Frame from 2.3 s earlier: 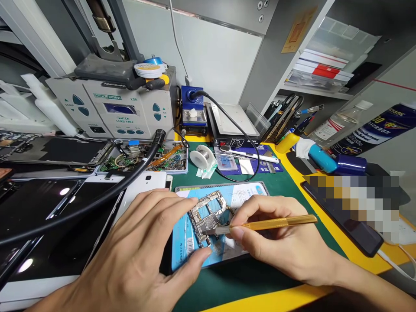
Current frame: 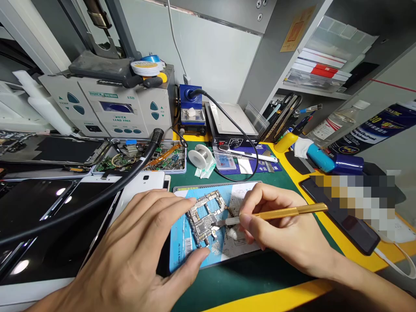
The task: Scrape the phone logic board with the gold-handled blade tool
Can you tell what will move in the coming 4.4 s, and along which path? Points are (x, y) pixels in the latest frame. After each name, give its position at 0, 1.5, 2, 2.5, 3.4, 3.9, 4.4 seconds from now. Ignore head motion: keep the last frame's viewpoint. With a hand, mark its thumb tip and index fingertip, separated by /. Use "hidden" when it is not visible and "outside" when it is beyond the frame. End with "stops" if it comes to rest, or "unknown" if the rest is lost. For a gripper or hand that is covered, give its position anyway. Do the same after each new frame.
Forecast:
phone logic board: (207, 217) (231, 226) (237, 226) (233, 218) (226, 203) (229, 218) hidden
gold-handled blade tool: (272, 215) (292, 217) (299, 222) (304, 179) (294, 227) (393, 223) hidden
left hand: (190, 235)/(196, 204) (194, 257)/(205, 262) unknown
right hand: (237, 223)/(249, 227) (260, 236)/(273, 231) (260, 236)/(274, 239) (284, 177)/(276, 185) (230, 221)/(241, 208) (390, 213)/(340, 193) unknown

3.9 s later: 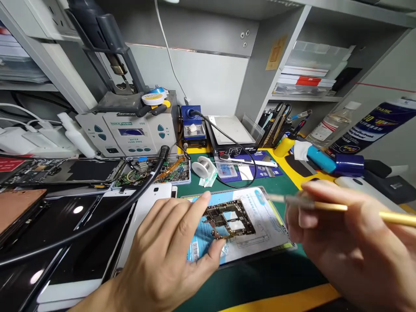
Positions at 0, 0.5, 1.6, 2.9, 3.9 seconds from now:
phone logic board: (228, 220) hidden (226, 229) (225, 225) (226, 222)
gold-handled blade tool: (344, 210) hidden (300, 241) (291, 222) (288, 222)

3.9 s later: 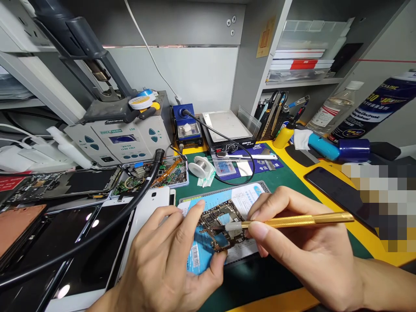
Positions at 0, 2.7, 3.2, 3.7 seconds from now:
gold-handled blade tool: (285, 222) (264, 193) (260, 188) (255, 185)
right hand: (247, 219)/(260, 232) (235, 212)/(233, 206) (234, 201)/(240, 208) (229, 189)/(240, 201)

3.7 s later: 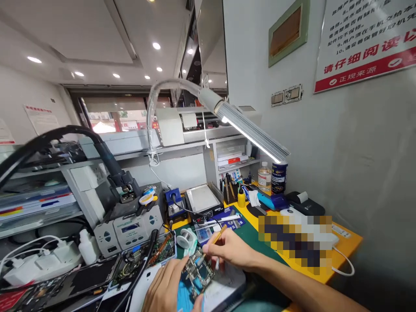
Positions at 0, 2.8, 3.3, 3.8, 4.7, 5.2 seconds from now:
right hand: (196, 247)/(208, 258) (205, 245)/(213, 256) (202, 247)/(211, 251) stops

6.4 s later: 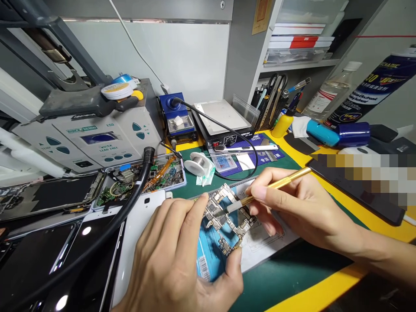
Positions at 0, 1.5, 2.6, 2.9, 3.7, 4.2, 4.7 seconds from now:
gold-handled blade tool: (265, 191) (270, 197) (262, 194) (274, 186) (278, 178) (282, 181) (287, 187)
left hand: (222, 237)/(209, 197) (225, 242)/(211, 204) stops
right hand: (252, 187)/(258, 206) (250, 200)/(252, 210) (248, 188)/(258, 207) (256, 181)/(267, 195) (252, 189)/(260, 193) (243, 199)/(257, 198) (243, 196)/(252, 202)

